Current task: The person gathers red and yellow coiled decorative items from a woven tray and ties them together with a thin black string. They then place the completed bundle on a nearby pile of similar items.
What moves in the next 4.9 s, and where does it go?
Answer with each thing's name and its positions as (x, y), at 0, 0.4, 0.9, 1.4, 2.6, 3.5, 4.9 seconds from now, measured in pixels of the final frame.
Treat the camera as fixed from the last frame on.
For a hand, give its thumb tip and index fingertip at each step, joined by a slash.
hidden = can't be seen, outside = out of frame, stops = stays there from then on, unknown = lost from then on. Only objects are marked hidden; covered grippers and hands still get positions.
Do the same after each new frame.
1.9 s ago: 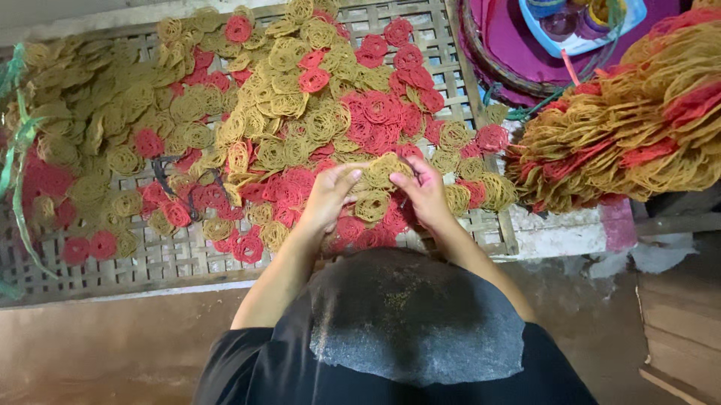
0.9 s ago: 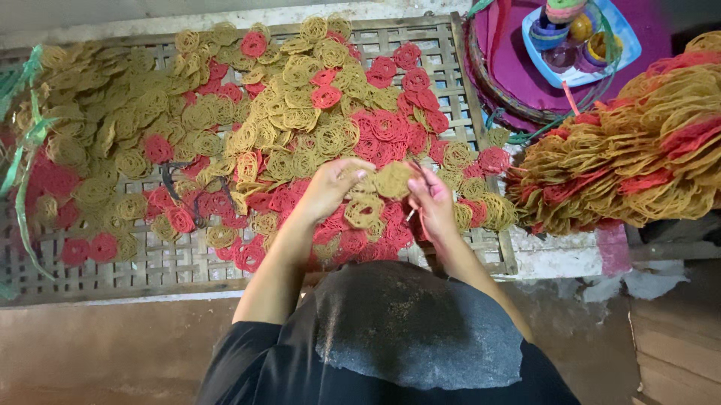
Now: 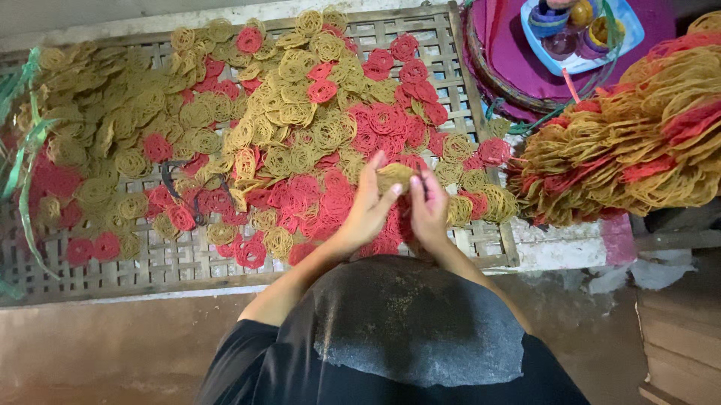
stack of yellow coils: (394, 178) (392, 181) (388, 191) (388, 194) hidden hidden hidden
thin black threading string: (416, 181) (417, 191) (403, 205) (403, 199) (396, 193) hidden (399, 190)
yellow coil: hidden hidden hidden hidden (389, 184) (423, 206) hidden
left hand: (397, 185)/(380, 149) (400, 193)/(394, 167) (393, 202)/(393, 179) (389, 202)/(397, 184) (387, 194)/(402, 173) (417, 194)/(428, 188) (368, 174)/(372, 158)
right hand: (413, 180)/(407, 179) (400, 199)/(404, 193) (385, 209)/(392, 199) (392, 202)/(398, 195) (404, 196)/(394, 205) (446, 206)/(443, 181) (405, 194)/(407, 196)

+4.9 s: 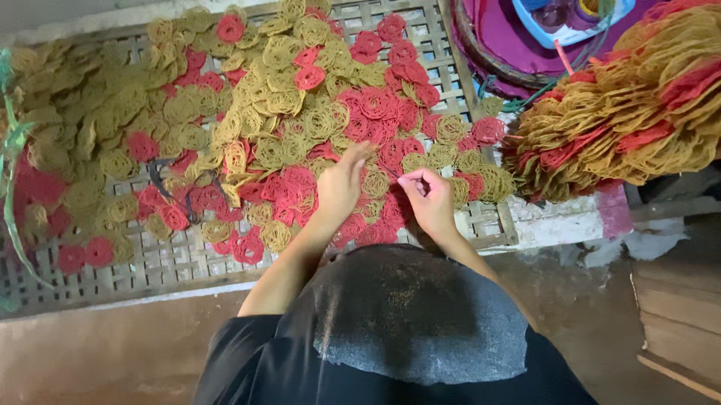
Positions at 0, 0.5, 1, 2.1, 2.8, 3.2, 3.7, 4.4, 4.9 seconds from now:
thin black threading string: (394, 175) (393, 179) hidden (402, 179) (397, 179) (396, 180) (396, 180) (395, 179) (374, 169)
yellow coil: (374, 182) (383, 172) (416, 190) hidden hidden hidden hidden hidden hidden
yellow coil: hidden hidden hidden (370, 170) (375, 171) (383, 175) (418, 194) hidden hidden
yellow coil: hidden hidden hidden hidden (318, 125) (318, 125) (318, 125) (319, 123) (364, 161)
left hand: (363, 162)/(365, 145) (378, 174)/(389, 151) (399, 180)/(422, 164) (359, 182)/(362, 168) (361, 170)/(368, 150) (368, 179)/(380, 160) (398, 191)/(409, 179) (321, 137)/(324, 123) (360, 170)/(370, 151)
right hand: (401, 179)/(403, 181) (400, 183)/(403, 184) (434, 192)/(443, 168) (397, 179)/(397, 174) (389, 174)/(391, 174) (391, 175)/(392, 171) (426, 185)/(429, 166) (406, 186)/(404, 177) (384, 175)/(388, 174)

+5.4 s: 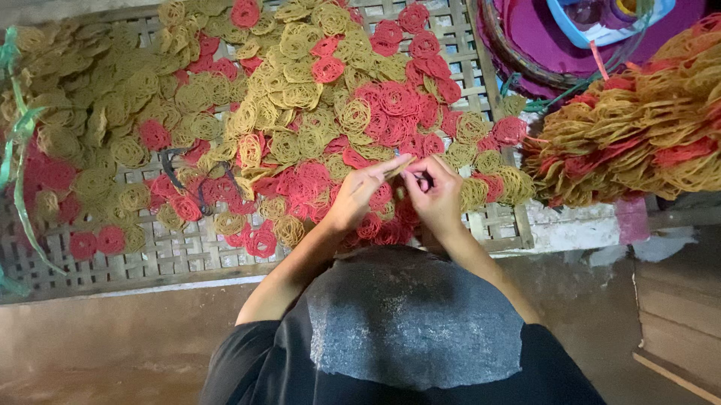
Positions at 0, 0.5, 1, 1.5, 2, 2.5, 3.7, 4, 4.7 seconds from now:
thin black threading string: (412, 175) (407, 169) (401, 161) (399, 163) (406, 165) (414, 166) (392, 169) (395, 171) hidden
yellow coil: (395, 168) (426, 196) hidden hidden hidden hidden hidden hidden hidden
yellow coil: (356, 115) (356, 115) (380, 142) (397, 153) (423, 195) hidden hidden hidden hidden
yellow coil: hidden hidden hidden hidden hidden (309, 94) (388, 163) (387, 161) (427, 195)
left hand: (384, 176)/(406, 157) (389, 145)/(404, 116) (365, 143)/(376, 129) (384, 161)/(396, 140) (422, 175)/(440, 161) (308, 116)/(308, 104) (371, 160)/(383, 148) (372, 158)/(383, 146) (413, 184)/(426, 175)
right hand: (404, 171)/(410, 169) (442, 171)/(428, 175) (409, 171)/(403, 174) (406, 170)/(401, 175) (442, 177)/(438, 163) (425, 175)/(420, 174) (398, 175)/(405, 176) (399, 174)/(405, 176) (445, 179)/(454, 158)

